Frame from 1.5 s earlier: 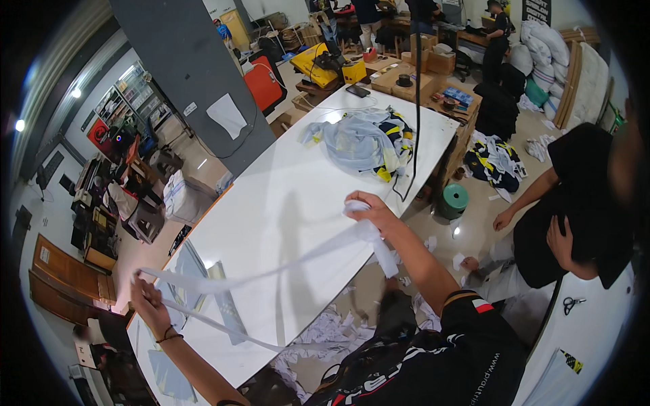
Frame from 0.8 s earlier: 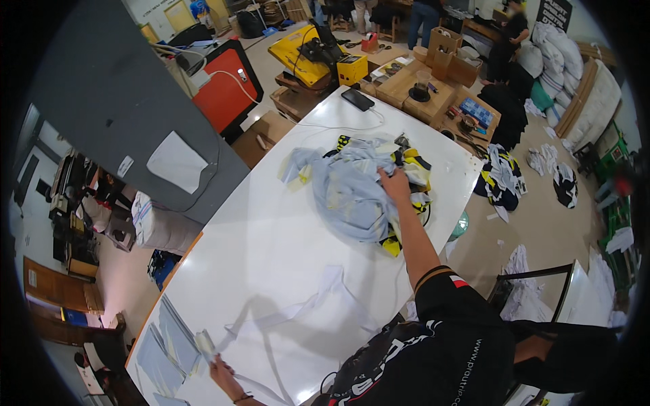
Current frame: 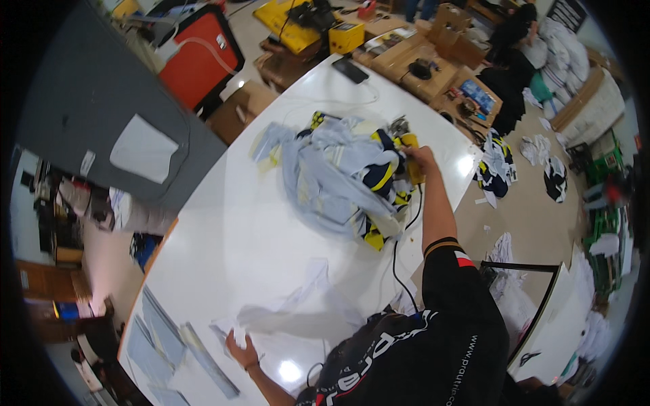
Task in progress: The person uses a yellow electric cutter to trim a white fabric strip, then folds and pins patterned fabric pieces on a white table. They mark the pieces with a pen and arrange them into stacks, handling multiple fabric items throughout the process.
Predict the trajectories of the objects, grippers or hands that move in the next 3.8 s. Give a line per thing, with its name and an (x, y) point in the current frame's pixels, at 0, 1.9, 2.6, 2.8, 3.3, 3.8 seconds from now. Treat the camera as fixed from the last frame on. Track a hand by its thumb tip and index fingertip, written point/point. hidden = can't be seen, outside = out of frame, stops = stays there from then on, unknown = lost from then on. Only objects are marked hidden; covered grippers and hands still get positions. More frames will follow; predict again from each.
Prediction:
long white fabric strip: (295, 310) hidden (263, 311) (243, 341) (206, 323) (237, 311)
yellow electric cutter: (410, 152) (361, 275) (364, 270) stops
right hand: (403, 147)/(410, 155) (360, 288)/(357, 274) stops

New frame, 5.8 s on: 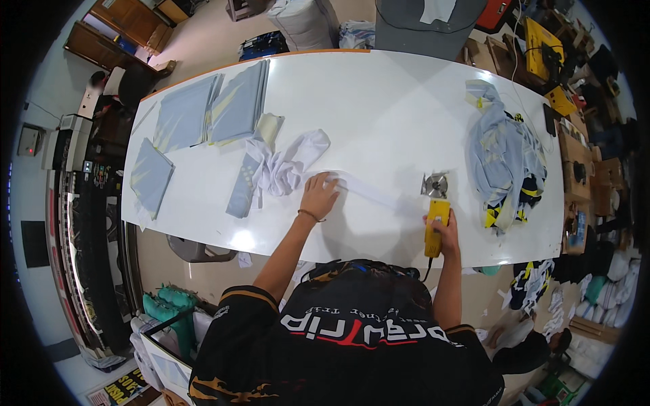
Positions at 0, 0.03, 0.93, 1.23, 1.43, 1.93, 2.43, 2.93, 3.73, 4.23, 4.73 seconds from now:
short white fabric strip: hidden hidden hidden hidden hidden hidden (400, 168) (411, 181) (395, 193) (387, 201) (388, 208)
yellow electric cutter: (437, 215) (438, 212) (407, 234) (392, 227) (388, 224) (391, 192) (423, 168) (459, 149) stops
left hand: (336, 194)/(337, 181) (335, 193)/(335, 181) (345, 193)/(348, 182) (348, 199)/(352, 183) (350, 200)/(352, 183) (350, 199)/(352, 185) (336, 193)/(331, 179) (391, 171)/(393, 163) (363, 195)/(363, 192) (353, 202)/(353, 199) (357, 201)/(356, 196)
right hand: (429, 223)/(436, 210) (433, 218)/(440, 206) (399, 252)/(418, 231) (386, 247)/(409, 226) (380, 241)/(403, 223) (384, 208)/(403, 193) (417, 175)/(424, 165) (460, 156)/(464, 148) (420, 200)/(425, 197) (417, 210)/(422, 205) (421, 212)/(423, 202)

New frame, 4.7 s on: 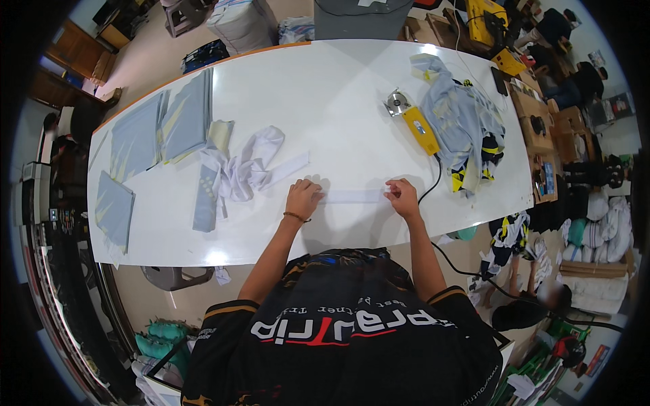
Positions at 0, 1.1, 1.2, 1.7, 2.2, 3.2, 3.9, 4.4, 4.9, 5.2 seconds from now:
short white fabric strip: (353, 196) (370, 205) (370, 209) (363, 210) (353, 197) (370, 181) stops
narrow folded blue and yellow fabric bundle: (210, 177) (210, 177) (210, 177) (210, 177) (210, 177) (210, 177) (226, 196) (261, 233) (345, 177) (358, 183)
left hand: (321, 196)/(319, 191) (354, 214)/(361, 200) (350, 217)/(356, 206) (345, 218)/(344, 207) (329, 217)/(323, 194) (217, 172)/(205, 169) (227, 228)/(231, 240) (242, 226)/(262, 224) (346, 146)/(342, 145) (336, 174)/(325, 163)
right hand: (386, 194)/(387, 184) (389, 218)/(387, 215) (391, 222)/(389, 219) (383, 213)/(384, 199) (378, 203)/(381, 180) (370, 197)/(378, 179) (264, 233)/(266, 224) (278, 248)/(275, 242) (357, 227)/(357, 214) (380, 218)/(389, 207)

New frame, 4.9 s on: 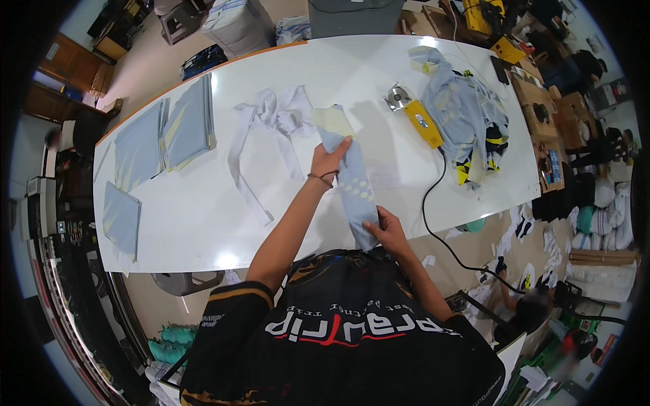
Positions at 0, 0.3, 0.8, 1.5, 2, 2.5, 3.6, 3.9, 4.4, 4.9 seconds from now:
short white fabric strip: (380, 175) (380, 175) (378, 177) (359, 178) (363, 179) (363, 181) (364, 179) (367, 185) (367, 185) (369, 180)
narrow folded blue and yellow fabric bundle: (349, 176) (364, 180) (364, 180) (364, 178) (367, 179) (368, 181) (368, 180) (366, 183) (368, 185) (369, 179)
left hand: (349, 144)/(345, 143) (340, 172)/(329, 161) (341, 184)/(337, 179) (366, 172)/(361, 168) (367, 174)/(364, 150) (365, 184)/(364, 151) (364, 184)/(365, 167) (370, 185)/(367, 182) (367, 185)/(363, 185) (370, 178)/(367, 181)
right hand: (364, 225)/(363, 211) (386, 215)/(395, 203) (390, 179)/(392, 174) (371, 177)/(372, 173) (373, 178)/(367, 178) (373, 179)/(370, 173) (372, 183)/(371, 180) (373, 182)/(371, 180) (380, 182)/(378, 181) (380, 167)/(381, 175)

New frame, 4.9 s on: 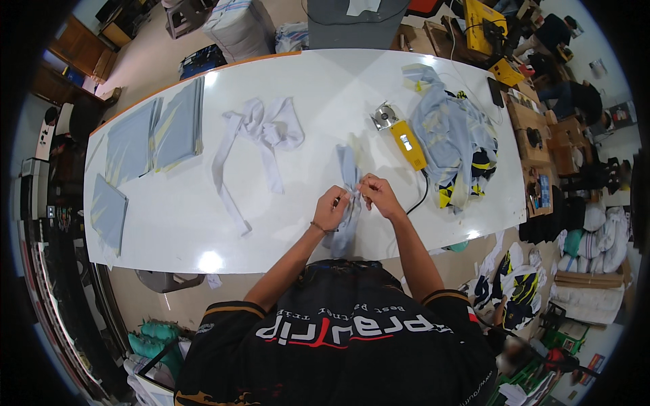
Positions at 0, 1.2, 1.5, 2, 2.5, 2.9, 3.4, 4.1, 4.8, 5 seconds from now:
short white fabric strip: (352, 194) (338, 199) (338, 196) (335, 196) (339, 196) (341, 198) (342, 199) (345, 200) (349, 204) (348, 204)
left hand: (348, 196)/(346, 199) (336, 204)/(337, 199) (335, 201)/(332, 192) (336, 199)/(330, 174) (343, 203)/(334, 174) (341, 202)/(333, 177) (340, 206)/(338, 185) (343, 212)/(342, 203) (347, 211)/(345, 209) (347, 214)/(346, 211)
right hand: (359, 186)/(360, 193) (345, 199)/(341, 191) (347, 198)/(344, 195) (344, 204)/(340, 205) (344, 195)/(343, 191) (348, 198)/(343, 195) (350, 203)/(345, 200) (348, 204)/(347, 204) stops

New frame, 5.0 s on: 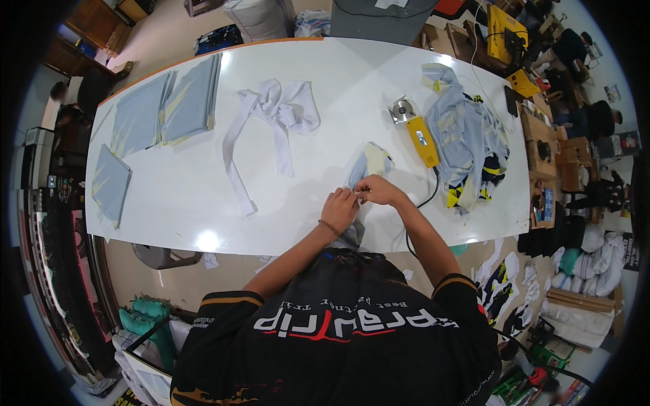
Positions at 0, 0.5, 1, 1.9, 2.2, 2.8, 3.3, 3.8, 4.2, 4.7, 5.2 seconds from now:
short white fabric strip: (356, 194) (358, 197) (356, 196) (359, 198) (360, 193) (360, 189) (359, 203) (341, 172) (314, 158) hidden hidden
narrow folded blue and yellow fabric bundle: (359, 193) (359, 195) (357, 194) (358, 194) (358, 192) (358, 192) (367, 191) (343, 174) (315, 162) (265, 158) (262, 148)
left hand: (355, 203)/(355, 200) (354, 205)/(351, 204) (354, 207)/(348, 207) (357, 210)/(353, 210) (358, 204)/(350, 206) (358, 205)/(354, 204) (363, 218)/(354, 197) (340, 169)/(343, 167) (321, 154)/(318, 152) (281, 186)/(250, 190) (290, 197)/(257, 201)
right hand: (358, 196)/(357, 197) (359, 193)/(357, 194) (364, 186)/(363, 186) (363, 187)/(363, 186) (361, 184)/(363, 185) (364, 179)/(364, 180) (371, 185)/(375, 195) (381, 193)/(380, 186) (503, 227)/(500, 224) (529, 221)/(528, 221) (528, 220)/(530, 220)

